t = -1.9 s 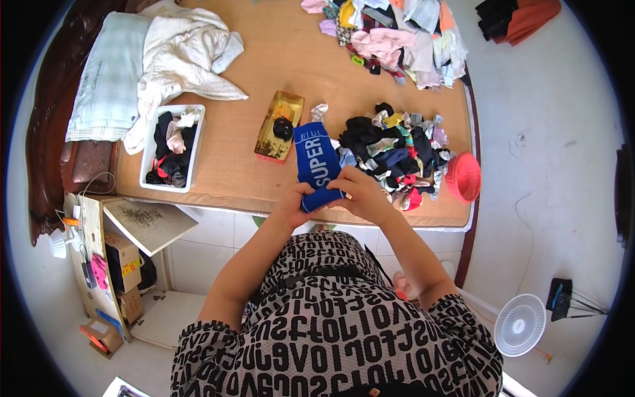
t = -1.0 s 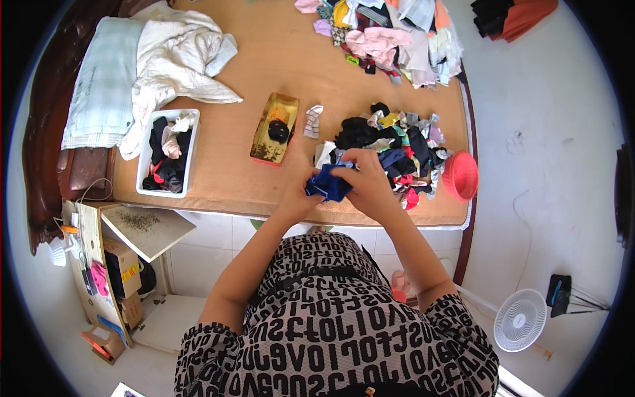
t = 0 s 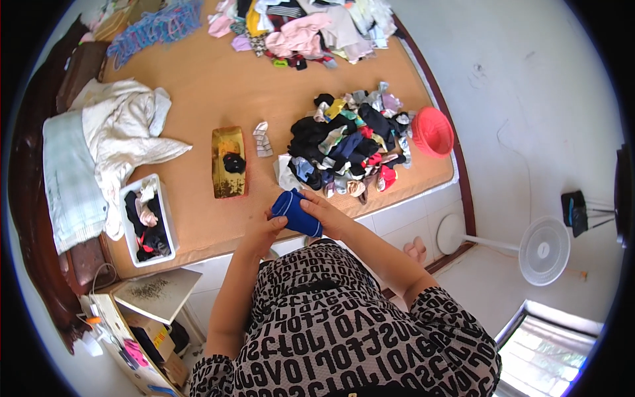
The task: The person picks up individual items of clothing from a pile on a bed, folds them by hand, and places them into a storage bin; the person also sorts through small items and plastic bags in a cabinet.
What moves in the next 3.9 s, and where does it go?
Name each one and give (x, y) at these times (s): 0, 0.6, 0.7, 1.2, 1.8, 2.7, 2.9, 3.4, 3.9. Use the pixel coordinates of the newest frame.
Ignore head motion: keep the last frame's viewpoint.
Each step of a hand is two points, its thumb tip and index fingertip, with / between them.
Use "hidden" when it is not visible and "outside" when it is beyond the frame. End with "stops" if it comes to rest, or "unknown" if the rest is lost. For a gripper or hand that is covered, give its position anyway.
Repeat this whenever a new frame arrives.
blue socks with white lettering: (296, 212) (348, 180) (364, 172) (390, 158) (413, 148) (405, 146) stops
red plastic basket: (433, 132) (433, 132) (433, 132) (433, 132) (433, 132) (416, 156) stops
left hand: (287, 218)/(291, 202) (331, 171)/(332, 167) (347, 168)/(350, 161) (380, 164)/(382, 157) (369, 174)/(368, 171) (349, 188)/(349, 189) (348, 191)/(347, 190) (337, 187)/(337, 187) (322, 200)/(323, 200)
right hand: (301, 199)/(289, 194) (344, 196)/(352, 175) (357, 184)/(368, 169) (377, 171)/(386, 158) (411, 160)/(410, 154) (396, 171)/(398, 165) (388, 167)/(394, 159) (379, 141)/(389, 142) (333, 152)/(335, 155)

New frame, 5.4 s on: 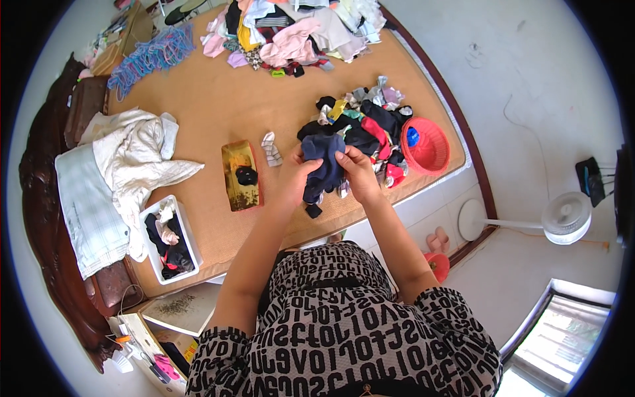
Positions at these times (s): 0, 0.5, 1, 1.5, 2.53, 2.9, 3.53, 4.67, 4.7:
navy socks: (323, 161) (331, 150) (337, 152) (326, 133) (334, 141) (333, 146) (338, 153) (340, 131) (342, 130)
left hand: (319, 157)/(320, 145) (324, 151)/(329, 144) (333, 141)/(338, 134) (320, 129)/(326, 118) (336, 150)/(316, 130) (319, 142)/(321, 140) (330, 151)/(333, 145) (315, 181)/(306, 173) (317, 181)/(308, 176)
right hand: (339, 153)/(334, 150) (345, 143)/(345, 141) (339, 143)/(340, 142) (341, 151)/(350, 139) (334, 131)/(339, 131) (347, 127)/(344, 134) (349, 129)/(341, 130) (360, 108)/(360, 104) (355, 112)/(356, 108)

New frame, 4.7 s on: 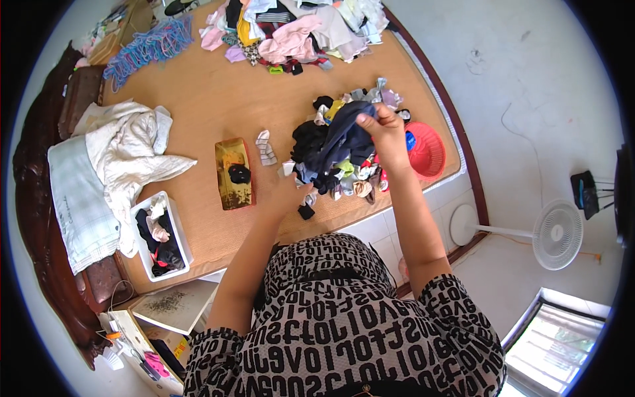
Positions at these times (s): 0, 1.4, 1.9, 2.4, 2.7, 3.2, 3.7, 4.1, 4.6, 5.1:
navy socks: (342, 136) (302, 176) (317, 175) (310, 171) (320, 167) (322, 178) (329, 188) (321, 184) (324, 179) (327, 185)
left hand: (312, 184)/(303, 179) (316, 176)/(321, 165) (324, 189)/(332, 173) (320, 187)/(329, 174) (326, 189)/(333, 173) (337, 198)/(334, 178) (337, 206)/(344, 189) (325, 192)/(340, 182) (330, 193)/(332, 184) (332, 198)/(332, 193)
right hand: (357, 118)/(357, 114) (332, 203)/(327, 178) (334, 187)/(338, 180) (337, 196)/(334, 185) (337, 189)/(349, 190) (343, 173)/(343, 169) (336, 174)/(339, 167) (348, 203)/(338, 191) (342, 197)/(343, 198) (345, 195)/(342, 167)

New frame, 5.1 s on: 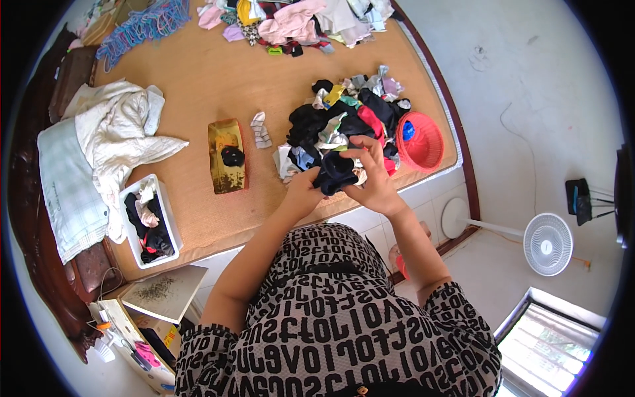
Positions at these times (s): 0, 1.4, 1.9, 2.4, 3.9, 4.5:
navy socks: (335, 173) (288, 203) (261, 192) (233, 160) (224, 176) (224, 176)
black and grey socks: hidden (323, 163) (323, 163) (323, 163) (345, 165) (350, 185)
left hand: (332, 185)/(332, 180) (284, 203)/(281, 195) (252, 186)/(250, 182) (238, 174)/(227, 165) (346, 181)/(343, 173) (337, 195)/(345, 189)
right hand: (347, 183)/(347, 154) (291, 199)/(293, 192) (263, 187)/(269, 186) (274, 203)/(276, 203) (352, 181)/(354, 173) (363, 163)/(352, 152)

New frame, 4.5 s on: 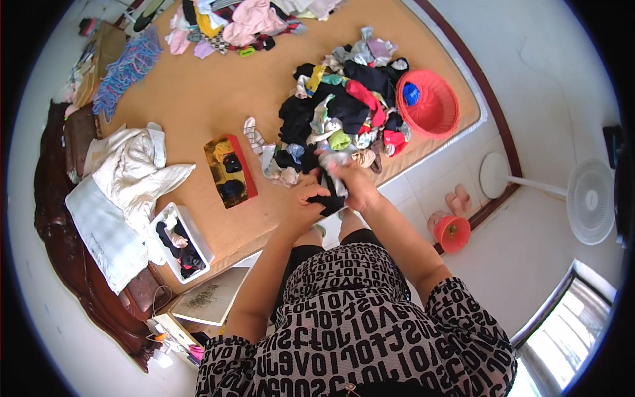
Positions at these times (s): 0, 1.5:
black and grey socks: (330, 186) (240, 195)
left hand: (318, 200)/(324, 192) (223, 184)/(236, 176)
right hand: (336, 160)/(326, 149) (230, 206)/(218, 190)

